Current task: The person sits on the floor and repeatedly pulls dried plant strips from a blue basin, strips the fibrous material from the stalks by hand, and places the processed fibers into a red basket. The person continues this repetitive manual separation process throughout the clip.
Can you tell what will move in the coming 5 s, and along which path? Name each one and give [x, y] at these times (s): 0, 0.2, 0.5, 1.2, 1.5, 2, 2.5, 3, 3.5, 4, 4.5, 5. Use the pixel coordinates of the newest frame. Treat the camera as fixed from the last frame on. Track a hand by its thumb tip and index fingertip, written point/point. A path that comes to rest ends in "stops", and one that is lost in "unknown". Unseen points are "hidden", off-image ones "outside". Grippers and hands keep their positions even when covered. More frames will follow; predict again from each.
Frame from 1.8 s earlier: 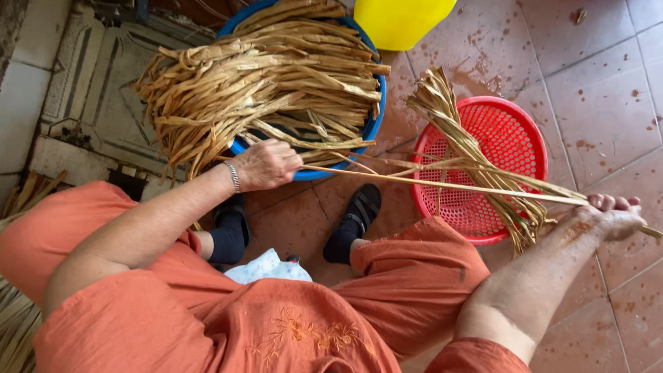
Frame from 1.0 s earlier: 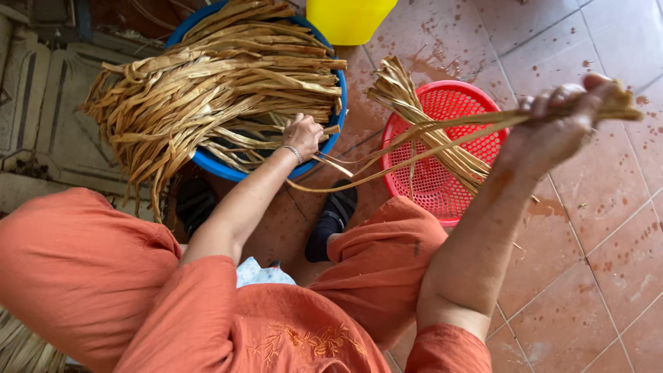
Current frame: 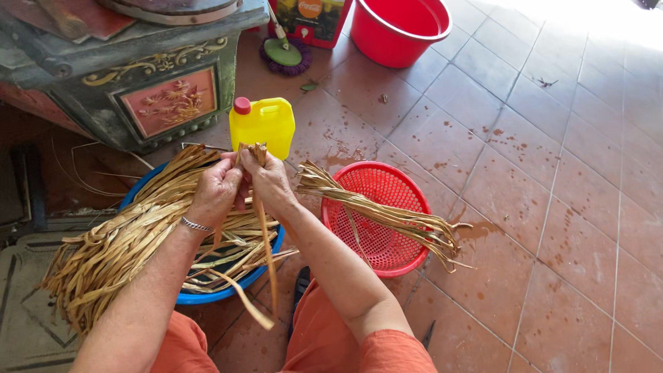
bunch of dried plant strips: [259, 207] [250, 217] [262, 204] [326, 193] [338, 203] [361, 212] [381, 207] [352, 190] [331, 187] [303, 207] [266, 202] [294, 176]
left hand: [241, 165]/[253, 166] [246, 165]/[254, 165] [262, 172]/[266, 175] [283, 226]/[281, 230] [276, 240]/[272, 243] [235, 268]/[232, 267] [190, 283]/[196, 273] [235, 255]/[239, 246] [252, 250]/[248, 245] [247, 180]/[248, 179] [246, 158]/[254, 161] [273, 190]/[271, 201]
right hand: [246, 151]/[229, 159] [255, 146]/[242, 151] [281, 138]/[275, 143] [383, 143]/[376, 144] [405, 153]/[399, 152] [443, 166]/[441, 168] [472, 155]/[466, 159] [404, 128]/[395, 127] [356, 130]/[343, 133] [269, 161]/[272, 157] [249, 146]/[240, 154] [335, 119]/[326, 126]

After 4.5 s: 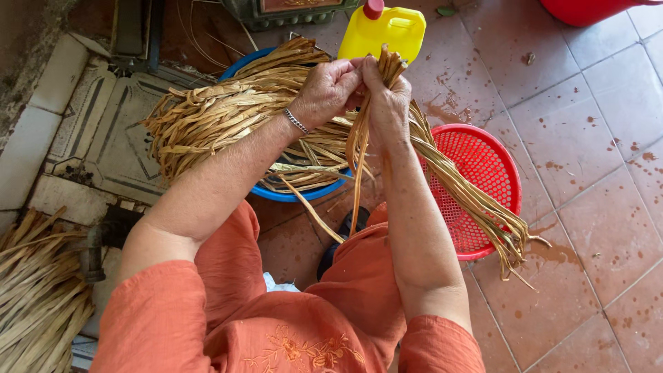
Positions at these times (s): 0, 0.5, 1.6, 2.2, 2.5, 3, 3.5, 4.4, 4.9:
bunch of dried plant strips: [362, 130] [401, 113] [450, 164] [481, 177] [463, 160] [435, 155] [384, 130] [359, 115] [411, 124]
left hand: [363, 72]/[367, 79] [375, 120]/[367, 131] [311, 167]/[306, 167] [280, 173]/[285, 171] [302, 153]/[307, 151] [322, 124]/[319, 124] [354, 100]/[355, 106] [362, 88]/[362, 102] [357, 141]/[354, 146]
right hand: [373, 59]/[359, 64] [481, 63]/[465, 68] [588, 160]/[577, 157] [626, 166]/[608, 163] [569, 118]/[542, 121] [474, 89]/[476, 86] [379, 69]/[379, 73] [399, 56]/[394, 58] [513, 86]/[501, 90]

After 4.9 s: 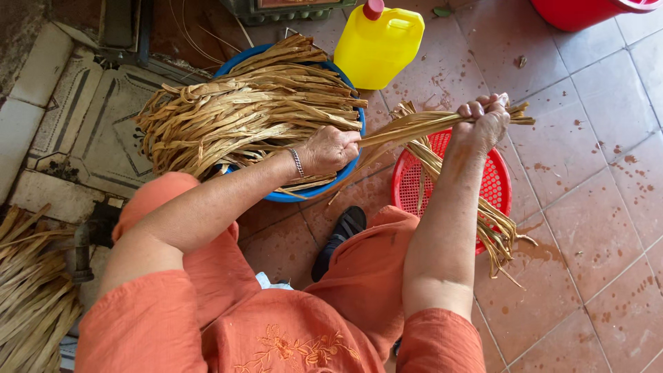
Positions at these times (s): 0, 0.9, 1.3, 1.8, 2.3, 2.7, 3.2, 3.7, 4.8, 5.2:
bunch of dried plant strips: [409, 126] [459, 176] [477, 184] [460, 125] [411, 93] [306, 159] [290, 159] [337, 121] [388, 119] [397, 140]
left hand: [355, 144]/[352, 148] [301, 177]/[294, 177] [276, 167]/[279, 159] [418, 188]/[418, 118] [281, 100]/[280, 100] [287, 167]/[294, 153] [295, 150]/[285, 131] [295, 162]/[282, 136] [332, 136]/[335, 122] [275, 150]/[276, 136]
right hand: [509, 92]/[497, 95] [592, 176]/[583, 177] [624, 198]/[609, 196] [609, 77]/[557, 98] [544, 66]/[531, 72] [317, 156]/[303, 136] [293, 159]/[302, 145] [321, 107]/[320, 117] [510, 65]/[484, 80] [562, 124]/[543, 125]

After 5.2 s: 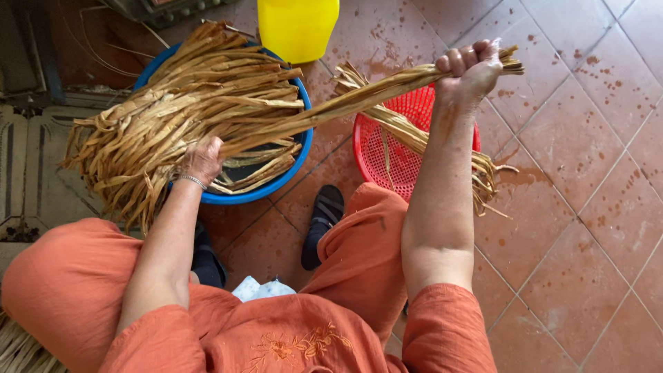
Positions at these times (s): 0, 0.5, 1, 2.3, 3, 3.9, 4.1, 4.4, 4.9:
bunch of dried plant strips: [342, 106] [355, 107] [308, 76] [284, 26] [224, 73] [257, 102] [254, 115] [240, 128] [256, 131]
bundle of damp tan plant strips: [409, 133] [409, 133] [409, 133] [284, 79] [163, 148] [181, 171] [168, 189] [117, 214] [169, 182]
left hand: [226, 151]/[221, 137] [246, 157]/[225, 111] [310, 95]/[309, 94] [310, 53]/[308, 27] [257, 78]/[256, 62] [281, 133]/[281, 112] [282, 145]/[281, 118] [270, 126]/[221, 12] [295, 118]/[293, 81]
right hand: [501, 41]/[482, 47] [486, 56]/[475, 54] [335, 68]/[339, 34] [315, 53]/[332, 36] [251, 45]/[260, 31] [247, 81]/outside [239, 66]/[232, 5] [227, 57]/[229, 31] [227, 71]/[214, 3]

